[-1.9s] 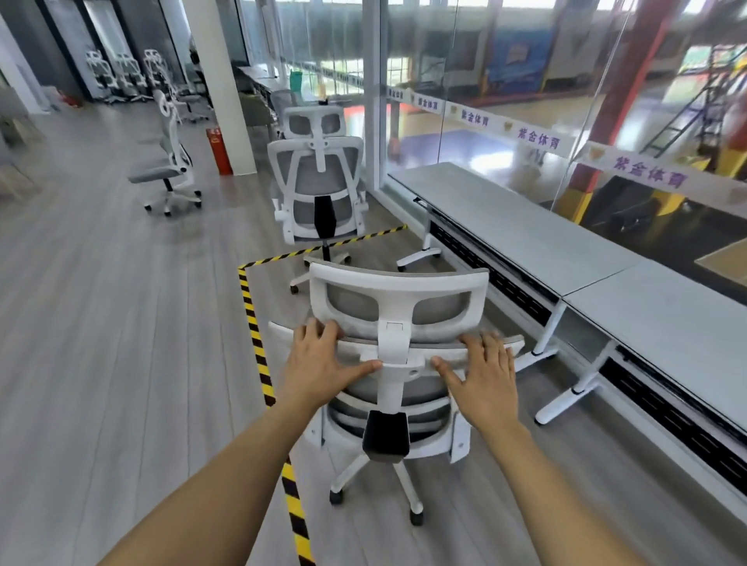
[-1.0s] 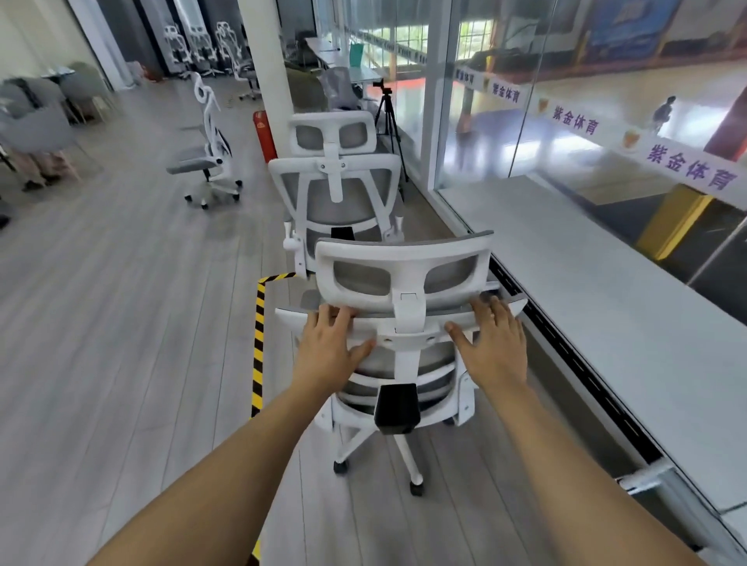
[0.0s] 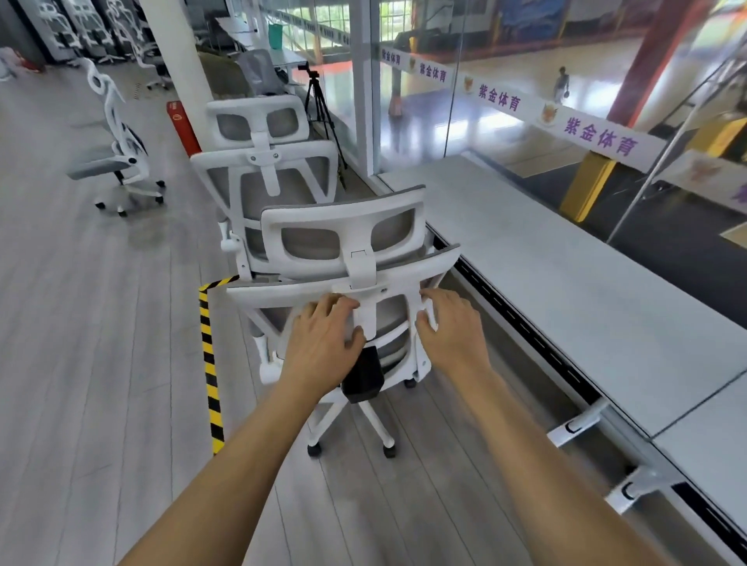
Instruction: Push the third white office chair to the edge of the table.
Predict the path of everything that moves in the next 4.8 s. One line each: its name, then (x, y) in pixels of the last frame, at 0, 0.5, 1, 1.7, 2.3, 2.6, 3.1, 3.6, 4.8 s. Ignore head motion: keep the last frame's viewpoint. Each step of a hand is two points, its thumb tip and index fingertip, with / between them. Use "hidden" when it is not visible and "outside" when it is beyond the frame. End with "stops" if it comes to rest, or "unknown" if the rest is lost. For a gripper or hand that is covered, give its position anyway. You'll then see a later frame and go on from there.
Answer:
left hand: (357, 328)/(354, 304) (415, 423)/(424, 397) outside unknown
right hand: (423, 315)/(423, 295) (483, 443)/(496, 417) outside unknown

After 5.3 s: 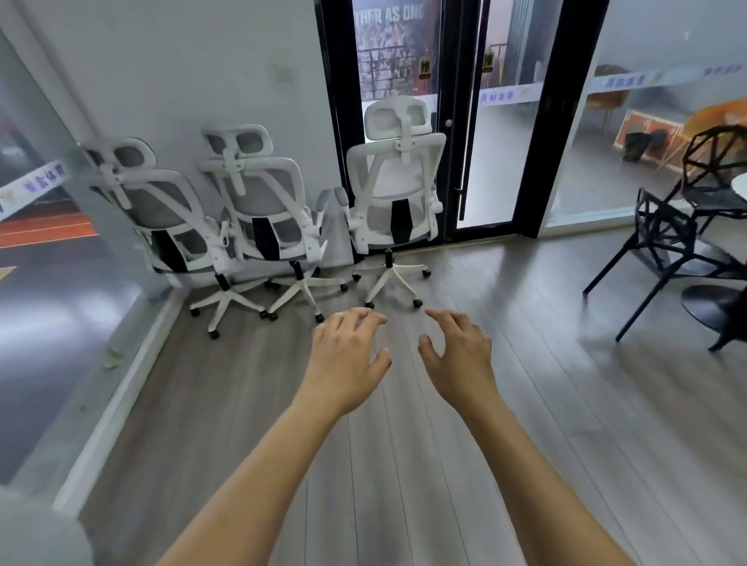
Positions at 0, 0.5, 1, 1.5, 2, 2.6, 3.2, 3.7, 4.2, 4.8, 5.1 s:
white mesh office chair with tall headrest: (394, 201) (394, 201) (394, 201) (400, 200) (403, 207) (435, 222) (490, 269) (566, 341) (674, 466) outside outside
left hand: (387, 336)/(385, 307) (388, 193)/(386, 182) (390, 144)/(389, 137) (385, 126)/(379, 118) (388, 133)/(368, 118) (390, 142)/(384, 124) (436, 171)/(439, 162) (512, 205)/(539, 175) (645, 278)/(709, 250) outside unknown
right hand: (424, 328)/(428, 302) (413, 191)/(414, 179) (410, 142)/(412, 134) (416, 120)/(427, 116) (425, 118)/(431, 134) (438, 145)/(442, 160) (483, 188)/(484, 205) (551, 253)/(549, 276) (666, 355)/(714, 394) outside unknown

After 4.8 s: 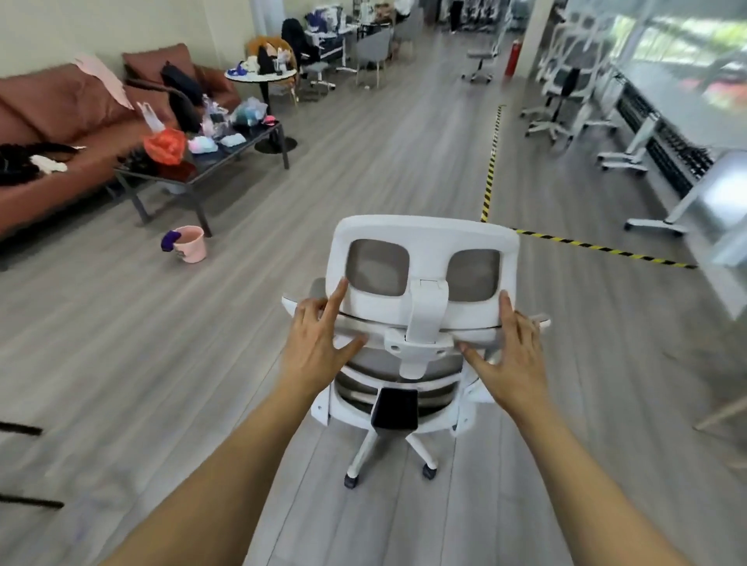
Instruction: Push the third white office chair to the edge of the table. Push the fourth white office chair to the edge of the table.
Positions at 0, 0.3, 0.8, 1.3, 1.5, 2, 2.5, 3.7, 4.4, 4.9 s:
white mesh office chair with tall headrest: (409, 350) (439, 277) (463, 209) (491, 162) (502, 150) (526, 128) (542, 110) (571, 88) (580, 86) (578, 88)
left hand: (369, 328)/(342, 271) (409, 237)/(392, 194) (448, 160)/(440, 129) (480, 113)/(476, 89) (493, 101)/(490, 80) (524, 79)/(520, 62) (540, 63)/(538, 48) (572, 43)/(572, 31) (583, 41)/(585, 28) (587, 39)/(588, 32)
right hand: (464, 337)/(511, 287) (481, 250)/(521, 213) (501, 167)/(531, 144) (517, 118)/(543, 104) (528, 107)/(551, 92) (554, 81)/(573, 70) (564, 66)/(582, 56) (592, 46)/(606, 37) (605, 44)/(617, 35) (607, 44)/(616, 38)

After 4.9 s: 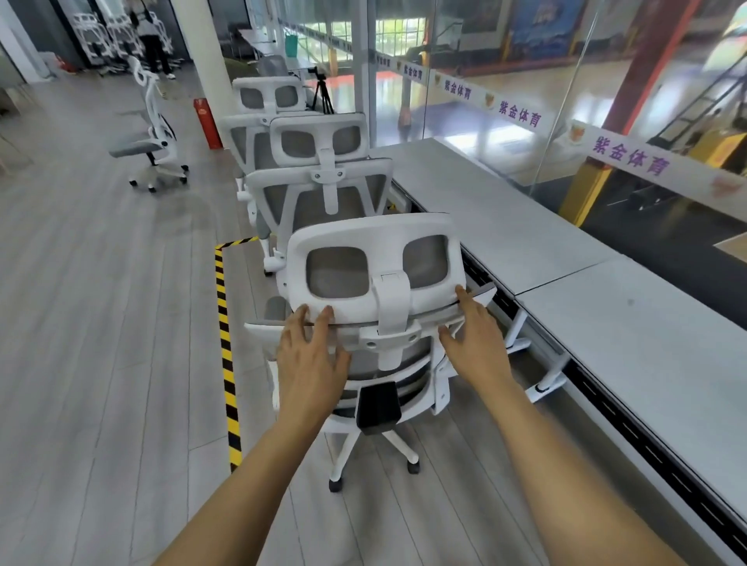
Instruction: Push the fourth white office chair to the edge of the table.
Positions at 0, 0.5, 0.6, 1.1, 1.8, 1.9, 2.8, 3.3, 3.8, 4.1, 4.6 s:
left hand: (342, 349)/(328, 310) (410, 456)/(411, 431) (438, 504)/(446, 471) unknown
right hand: (442, 328)/(461, 287) (490, 470)/(500, 442) (513, 528)/(533, 490) unknown

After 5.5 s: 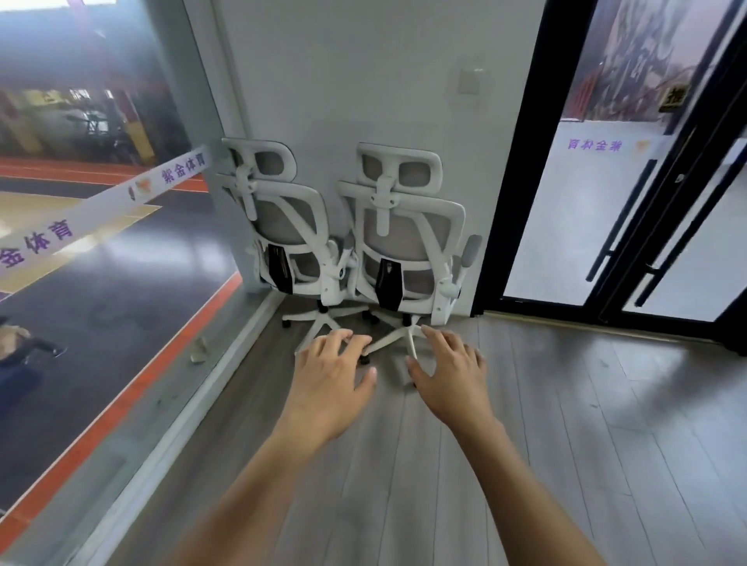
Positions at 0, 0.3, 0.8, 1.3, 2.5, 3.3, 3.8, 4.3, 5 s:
white mesh office chair: (399, 251) (399, 251) (399, 251) (403, 260) (485, 338) (666, 542) outside hidden hidden
left hand: (372, 360)/(366, 330) (364, 274)/(361, 259) (366, 198)/(368, 187) (364, 183)/(361, 184) (435, 225)/(438, 221) (666, 360)/(688, 356) outside unknown
right hand: (407, 352)/(421, 323) (398, 264)/(408, 246) (401, 194)/(413, 188) (404, 186)/(415, 197) (475, 259)/(480, 274) (646, 431)/(666, 476) outside unknown

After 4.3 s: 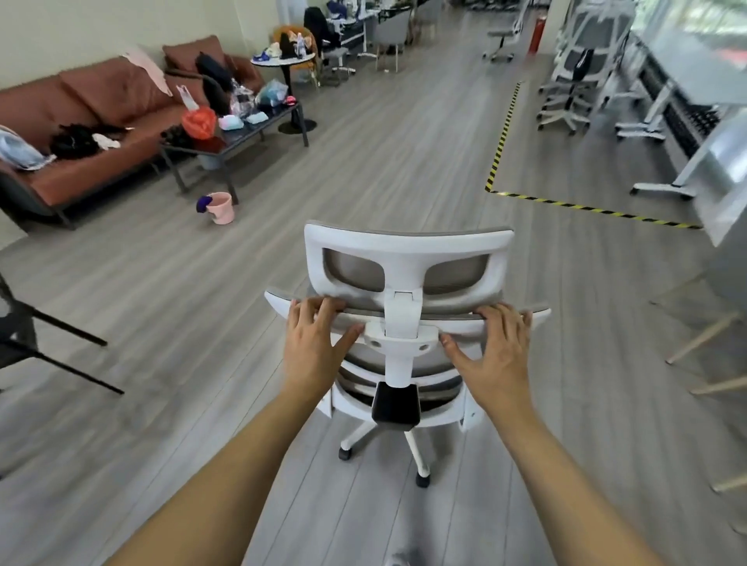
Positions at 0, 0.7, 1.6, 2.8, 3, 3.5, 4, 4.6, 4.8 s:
white mesh office chair: (400, 348) (443, 187) (498, 101) (560, 47) (568, 41) (586, 31) (605, 24) (610, 19) (610, 13)
left hand: (357, 324)/(339, 311) (425, 151)/(417, 145) (488, 79)/(484, 77) (554, 34)/(552, 32) (563, 31)/(561, 29) (582, 24)/(579, 23) (600, 19)/(596, 19) (603, 20)/(604, 15) (608, 14)/(609, 14)
right hand: (447, 334)/(475, 316) (470, 161)/(490, 158) (517, 88)/(530, 85) (575, 43)/(586, 40) (583, 38)/(593, 36) (602, 24)/(611, 27) (621, 18)/(630, 21) (628, 22)/(637, 17) (627, 21)/(633, 19)

